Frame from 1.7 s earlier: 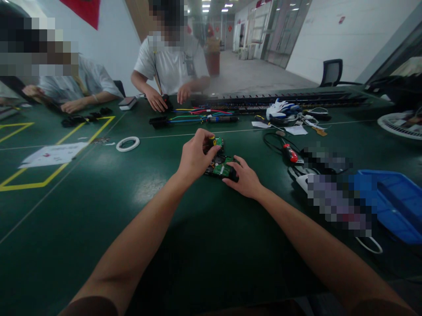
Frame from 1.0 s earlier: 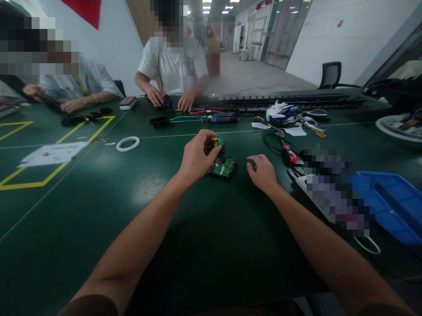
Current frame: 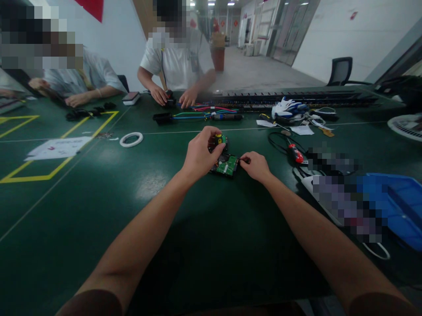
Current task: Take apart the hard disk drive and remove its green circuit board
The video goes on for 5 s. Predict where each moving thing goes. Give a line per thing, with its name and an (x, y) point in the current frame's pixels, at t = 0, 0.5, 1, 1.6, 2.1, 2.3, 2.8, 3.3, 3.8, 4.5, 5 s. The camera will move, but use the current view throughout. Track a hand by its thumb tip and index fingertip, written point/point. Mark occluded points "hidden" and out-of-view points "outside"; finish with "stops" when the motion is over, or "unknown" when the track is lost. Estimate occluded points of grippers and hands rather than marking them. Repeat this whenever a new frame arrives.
right hand: (241, 160)/(240, 160) (246, 163)/(246, 164) stops

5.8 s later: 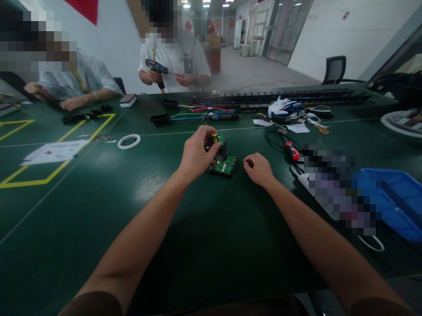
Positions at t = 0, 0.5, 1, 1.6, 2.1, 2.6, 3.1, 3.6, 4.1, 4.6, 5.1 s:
left hand: (218, 144)/(217, 133) (217, 143)/(216, 132) (217, 144)/(216, 132) (216, 143)/(222, 132) (218, 143)/(219, 133) (214, 141)/(220, 134) (218, 142)/(218, 134) (215, 141)/(216, 134) (212, 138)/(217, 134) (217, 140)/(210, 136) (212, 138)/(217, 133)
right hand: (246, 162)/(244, 163) (245, 162)/(244, 162) (245, 162)/(245, 162) (245, 162)/(244, 162) (243, 163)/(238, 159) (239, 167)/(233, 163) stops

